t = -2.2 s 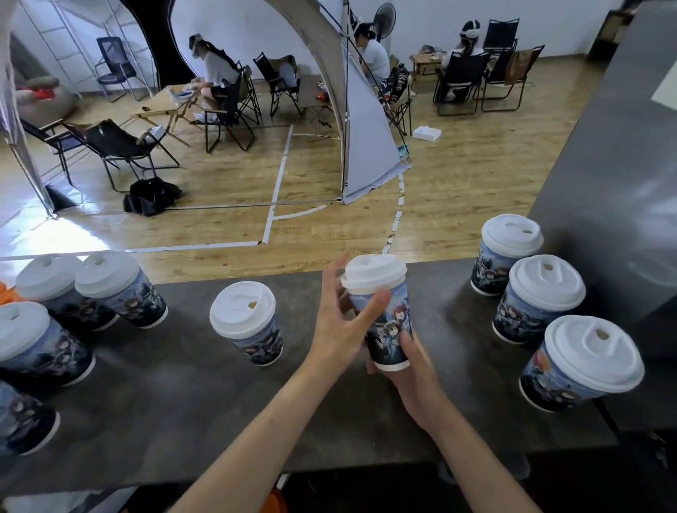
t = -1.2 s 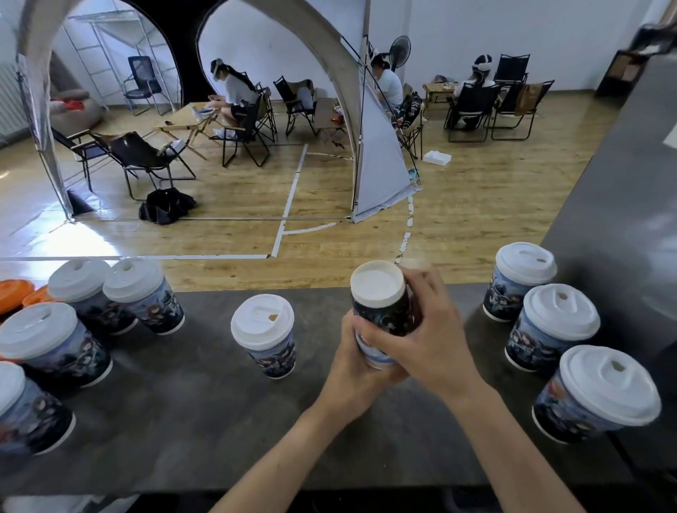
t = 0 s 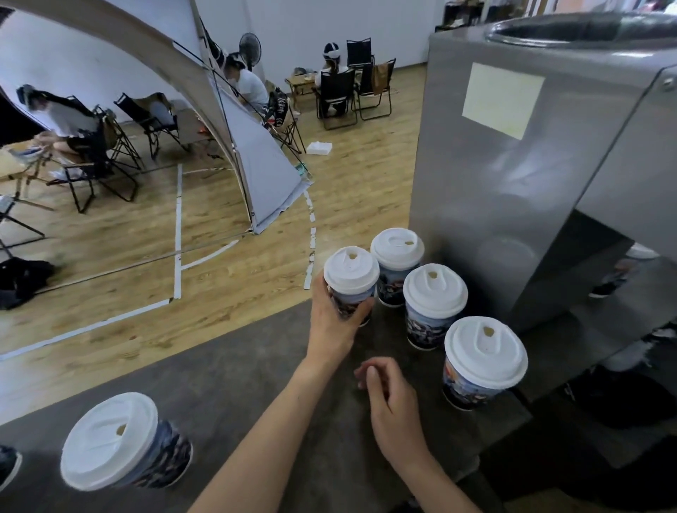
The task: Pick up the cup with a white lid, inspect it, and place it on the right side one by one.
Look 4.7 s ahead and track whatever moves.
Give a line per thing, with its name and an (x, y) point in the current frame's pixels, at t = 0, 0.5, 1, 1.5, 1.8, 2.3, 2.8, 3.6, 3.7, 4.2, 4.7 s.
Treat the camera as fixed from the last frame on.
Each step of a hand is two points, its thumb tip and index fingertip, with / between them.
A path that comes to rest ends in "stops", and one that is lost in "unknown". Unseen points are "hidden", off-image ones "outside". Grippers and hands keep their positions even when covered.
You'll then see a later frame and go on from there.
blue illustrated paper cup with white lid: (127, 446) (127, 446) (127, 446) (247, 434) (258, 424) (260, 423) (264, 424) (253, 428) stops
left hand: (371, 302)/(334, 268) (351, 329)/(311, 296) (146, 420)/(91, 397) (260, 450)/(216, 395) (196, 431)/(218, 393) (204, 434)/(223, 404) (210, 415)/(240, 394) (196, 425)/(229, 395) (201, 432)/(232, 398) (206, 424)/(243, 397) (211, 417)/(246, 400)
right hand: (370, 370)/(362, 372) (367, 372)/(359, 376) (244, 431)/(238, 419) (233, 484)/(234, 411) (241, 478)/(255, 398) (230, 479)/(262, 390) (240, 487)/(257, 401) (235, 488)/(245, 407) (236, 486)/(243, 406) (232, 493)/(239, 409) (240, 486)/(245, 410)

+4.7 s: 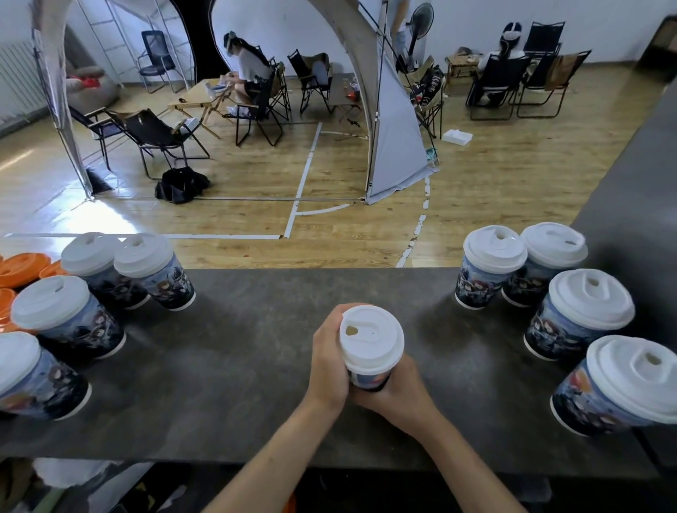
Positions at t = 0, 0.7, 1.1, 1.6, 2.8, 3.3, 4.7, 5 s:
left hand: (347, 316)/(378, 317) (356, 304)/(387, 310) (341, 314)/(371, 310) (340, 313)/(371, 311) (349, 307)/(375, 318) (340, 312)/(378, 319) unknown

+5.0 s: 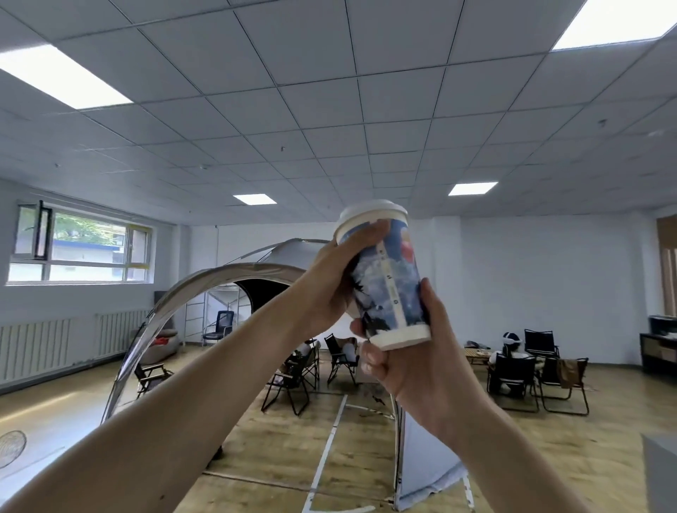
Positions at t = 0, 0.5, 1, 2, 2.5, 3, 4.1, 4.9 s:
blue illustrated paper cup with white lid: (384, 275) (330, 268) (287, 271) (279, 261) (290, 273) (287, 277) (343, 506) outside
left hand: (390, 234)/(392, 245) (322, 230)/(334, 233) (254, 238)/(290, 240) (239, 213)/(272, 220) (246, 231)/(275, 236) (247, 256)/(255, 219) outside/(315, 484) outside
right hand: (410, 281)/(349, 302) (329, 278)/(308, 288) (267, 281)/(268, 296) (267, 262)/(209, 304) (285, 250)/(245, 295) (285, 286)/(249, 306) (287, 511)/(339, 473) outside

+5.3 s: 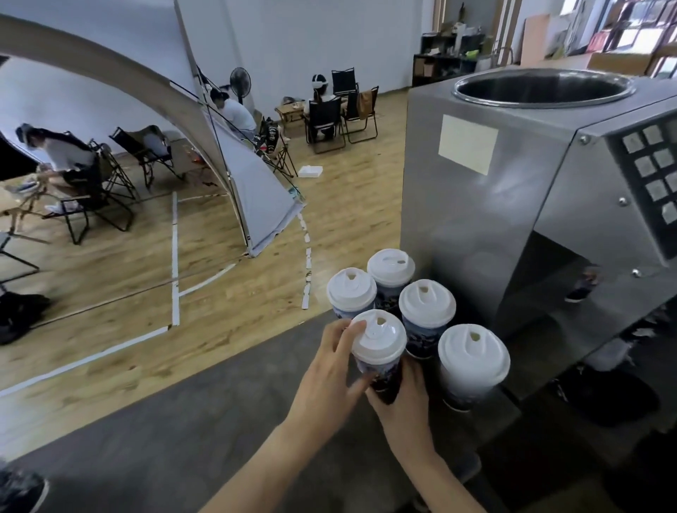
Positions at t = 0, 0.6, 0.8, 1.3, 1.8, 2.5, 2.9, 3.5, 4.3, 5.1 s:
blue illustrated paper cup with white lid: hidden outside outside outside outside outside (129, 472) (131, 478) stops
blue illustrated paper cup with white lid: outside outside outside outside outside (160, 460) (261, 436) (255, 453) (264, 443) (259, 452)
left hand: (375, 374)/(366, 324) (279, 457)/(258, 420) outside outside outside outside (158, 487)/(76, 457) (266, 467)/(219, 424) (273, 442)/(243, 412) (234, 488)/(208, 436)
right hand: (363, 389)/(391, 353) (312, 480)/(322, 433) outside/(200, 479) outside outside outside/(136, 447) (232, 493)/(252, 426) outside/(243, 433) outside/(246, 436) (244, 501)/(243, 436)

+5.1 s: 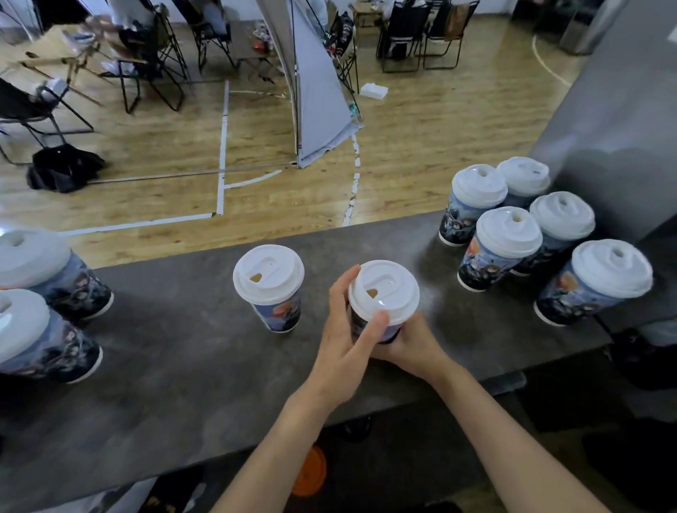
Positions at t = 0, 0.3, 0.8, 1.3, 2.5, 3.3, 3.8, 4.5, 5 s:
left hand: (385, 311)/(358, 267) (369, 301)/(357, 264) (351, 282)/(369, 264) (345, 279)/(370, 269) (359, 262)/(389, 268) (362, 262)/(390, 270) (364, 263)/(392, 271) (351, 274)/(380, 268) (357, 272)/(386, 269)

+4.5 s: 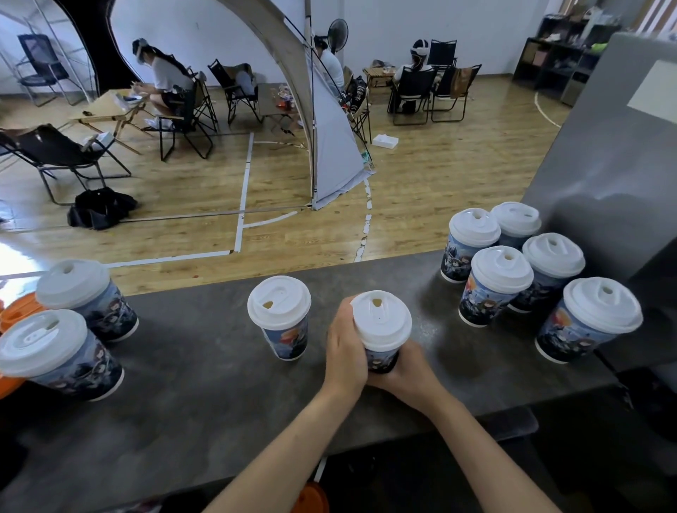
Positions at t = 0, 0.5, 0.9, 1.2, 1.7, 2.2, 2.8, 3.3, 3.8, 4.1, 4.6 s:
blue illustrated paper cup with white lid: (381, 330) (383, 331) (383, 332) (383, 331) (384, 331) (386, 329) (447, 109) (400, 23) (393, 14) outside (401, 3)
left hand: (352, 303)/(379, 298) (357, 301)/(384, 299) (357, 303)/(384, 300) (366, 291)/(393, 302) (363, 292)/(387, 302) (362, 294)/(387, 303) (485, 6)/(452, 59) outside outside outside outside
right hand: (353, 372)/(362, 325) (354, 374)/(359, 324) (351, 372)/(358, 321) (350, 369)/(361, 322) (350, 367)/(362, 321) (353, 365)/(366, 316) (527, 82)/(384, 119) (450, 19)/(358, 77) (468, 2)/(342, 95) outside/(336, 87) outside/(358, 82)

